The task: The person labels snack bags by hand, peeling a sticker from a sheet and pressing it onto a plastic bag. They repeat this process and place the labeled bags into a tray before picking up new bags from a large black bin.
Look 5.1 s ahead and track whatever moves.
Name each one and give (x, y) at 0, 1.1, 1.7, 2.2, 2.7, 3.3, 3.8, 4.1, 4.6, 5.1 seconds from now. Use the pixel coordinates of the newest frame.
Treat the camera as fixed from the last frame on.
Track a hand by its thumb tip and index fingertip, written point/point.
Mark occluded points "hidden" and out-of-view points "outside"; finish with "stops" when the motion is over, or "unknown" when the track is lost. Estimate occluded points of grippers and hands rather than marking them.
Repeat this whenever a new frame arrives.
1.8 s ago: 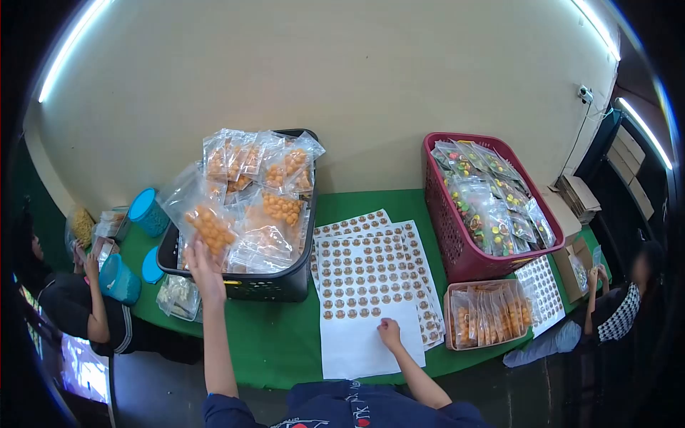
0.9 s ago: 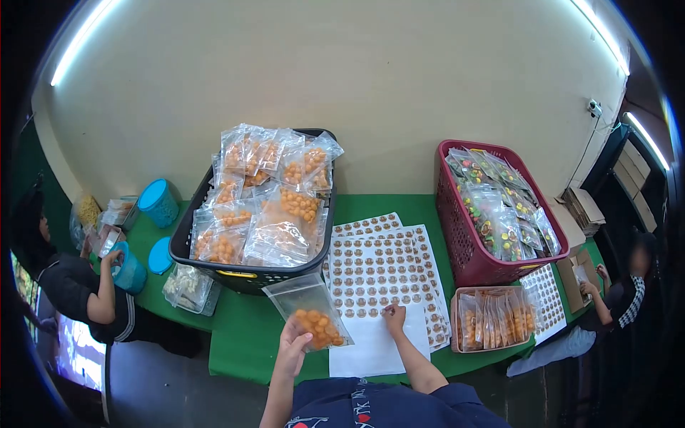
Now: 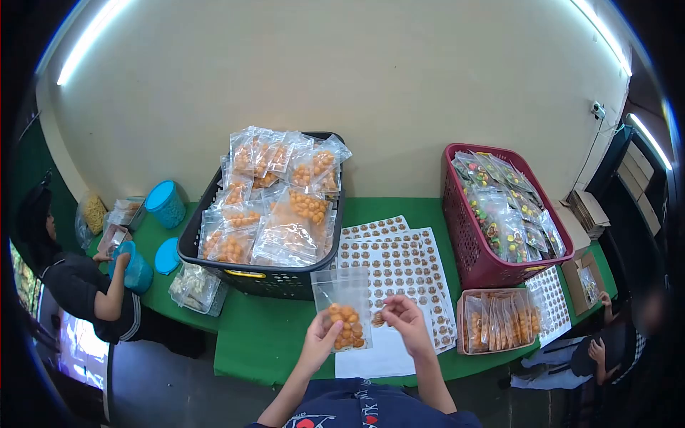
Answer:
clear bag of orange snack balls: (342, 309) (355, 313) (354, 313) (358, 315) (357, 316) (358, 311) (356, 309) (354, 310) (353, 312) (360, 312)
round brown sticker: (383, 307) (356, 322) (357, 322) (358, 323) (358, 322) (359, 318) (359, 317) (357, 318) (354, 318) (359, 318)
left hand: (340, 322)/(339, 310) (352, 327)/(351, 316) (353, 327)/(351, 315) (355, 325)/(355, 316) (353, 323)/(355, 315) (355, 325)/(357, 318) (351, 322)/(353, 315) (349, 323)/(352, 315) (350, 326)/(350, 316) (362, 328)/(355, 315)
right hand: (385, 314)/(385, 304) (364, 324)/(371, 312) (367, 318)/(382, 300) (363, 321)/(366, 316) (364, 319)/(364, 317) (364, 318)/(366, 313) (364, 321)/(368, 307) (363, 324)/(364, 308) (360, 323)/(362, 311) (366, 319)/(365, 312)

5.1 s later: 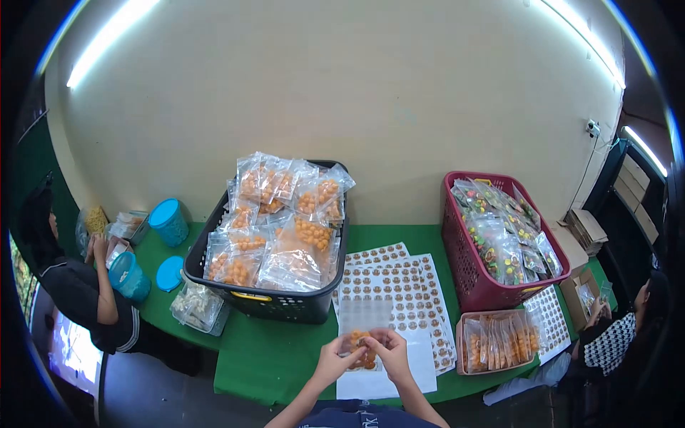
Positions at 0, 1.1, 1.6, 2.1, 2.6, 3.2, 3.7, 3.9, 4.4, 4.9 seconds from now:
clear bag of orange snack balls: (364, 335) (360, 333) (351, 341) (350, 336) (364, 348) (364, 356) (360, 361) (364, 357) (382, 367) (409, 383)
round brown sticker: (363, 340) hidden hidden hidden (366, 355) (365, 362) (361, 368) (364, 364) (381, 373) (406, 390)
left hand: (365, 350)/(359, 337) (358, 344)/(353, 333) (347, 347)/(347, 343) (342, 336)/(338, 332) (359, 331)/(359, 326) (358, 337)/(359, 333) (357, 343)/(354, 339) (354, 338)/(352, 335) (366, 343)/(367, 343) (387, 367)/(390, 366)
right hand: (369, 341)/(369, 335) (364, 334)/(364, 330) (351, 343)/(352, 338) (351, 345)/(353, 338) (369, 330)/(369, 328) (367, 337)/(367, 335) (363, 342)/(364, 340) (371, 339)/(373, 337) (397, 347)/(398, 346) (434, 378)/(429, 375)

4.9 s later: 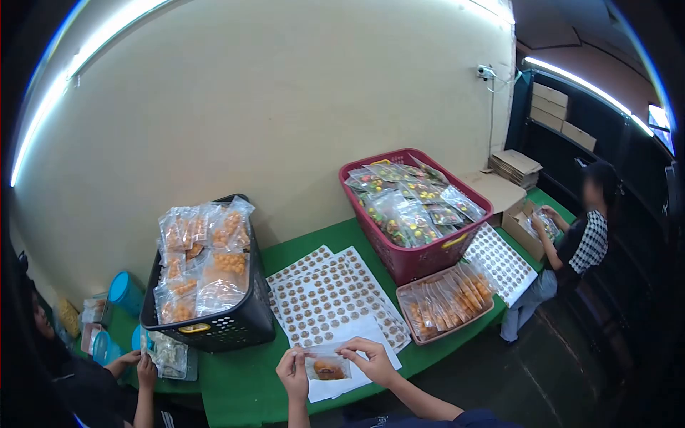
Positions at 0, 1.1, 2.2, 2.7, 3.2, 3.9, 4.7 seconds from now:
clear bag of orange snack balls: (326, 363) (459, 310) (518, 258) (487, 268) (492, 267) (487, 271) (485, 269)
round brown sticker: (326, 369) hidden (518, 258) (488, 268) (493, 268) (490, 272) hidden
left hand: (301, 353)/(305, 351) (450, 298)/(453, 299) (500, 274)/(495, 269) (490, 284)/(486, 280) (491, 280)/(487, 280) (491, 281)/(487, 279) (496, 280)/(488, 272)
right hand: (346, 353)/(340, 350) (466, 296)/(462, 296) (522, 263)/(515, 260) (494, 269)/(485, 267) (500, 269)/(492, 266) (496, 273)/(489, 269) (488, 277)/(484, 271)

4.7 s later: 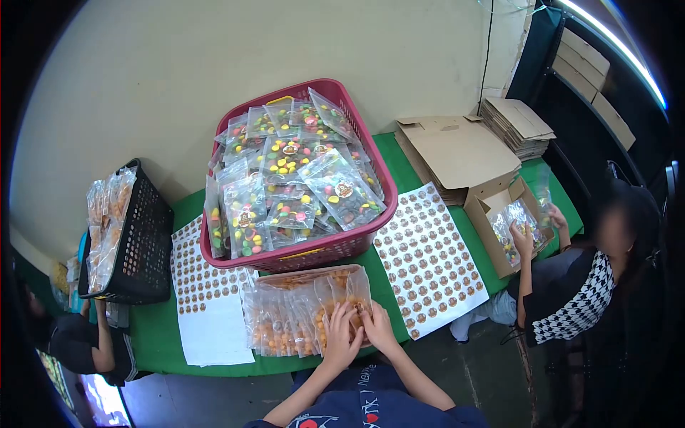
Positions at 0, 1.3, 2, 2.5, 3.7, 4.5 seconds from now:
left hand: (361, 329)/(355, 312) (356, 332)/(348, 307) (356, 329)/(346, 308) (360, 329)/(347, 307) (368, 327)/(353, 305) (288, 320)/(280, 305)
right hand: (364, 312)/(367, 299) (368, 307)/(360, 302) (366, 320)/(367, 311) (368, 317)/(367, 307) (372, 306)/(373, 293) (340, 319)/(340, 332)

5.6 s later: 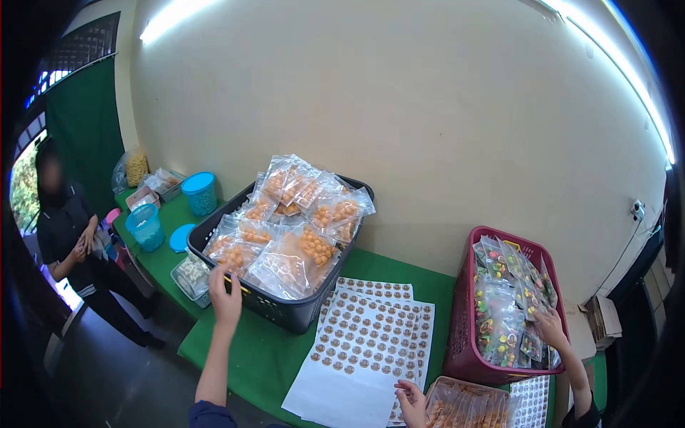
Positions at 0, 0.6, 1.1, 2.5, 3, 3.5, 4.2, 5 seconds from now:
clear bag of orange snack balls: (232, 251) (231, 245) (343, 349) (291, 381) (250, 389) (265, 393) (269, 382) (304, 392)
round brown sticker: (349, 369) (349, 369) (349, 369) (349, 369) (349, 369) (351, 371) (342, 374) (306, 398)
left hand: (231, 275)/(231, 268) (242, 250)/(232, 230) (337, 373)/(328, 346) (292, 397)/(298, 393) (251, 398)/(255, 394) (264, 403)/(266, 396) (271, 397)/(276, 391) (298, 398)/(302, 388)
right hand: (399, 391)/(399, 382) (390, 408)/(395, 398) (373, 412)/(371, 401) (314, 398)/(310, 405) (344, 375)/(353, 369) (347, 375)/(353, 370) (346, 374)/(347, 371) (312, 400)/(320, 391)

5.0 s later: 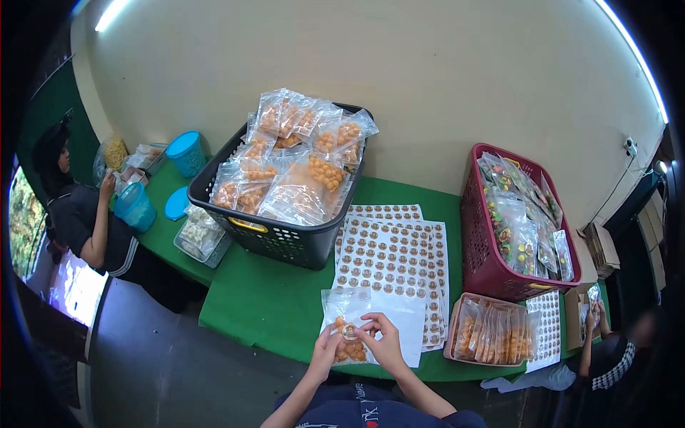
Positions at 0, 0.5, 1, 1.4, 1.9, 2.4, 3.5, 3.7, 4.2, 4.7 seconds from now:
clear bag of orange snack balls: (347, 325) (352, 319) (364, 315) (378, 305) (431, 305) (481, 314) (506, 341) (498, 344) (484, 344) (481, 339)
round brown sticker: (350, 332) (358, 326) (371, 320) (389, 308) (452, 309) (510, 321) (531, 347) (526, 350) (512, 351) (510, 345)
left hand: (340, 335)/(340, 323) (352, 329)/(350, 319) (360, 322)/(361, 316) (372, 313)/(372, 305) (430, 310)/(427, 303) (484, 320)/(479, 314) (506, 353)/(500, 343) (495, 348)/(492, 344) (482, 352)/(478, 349) (476, 350)/(471, 349)
right hand: (357, 332)/(363, 320) (364, 327)/(372, 315) (370, 323)/(380, 309) (390, 308)/(403, 291) (437, 314)/(436, 307) (481, 326)/(483, 317) (514, 338)/(508, 342) (508, 346)/(503, 348) (491, 349)/(488, 347) (490, 345)/(485, 340)

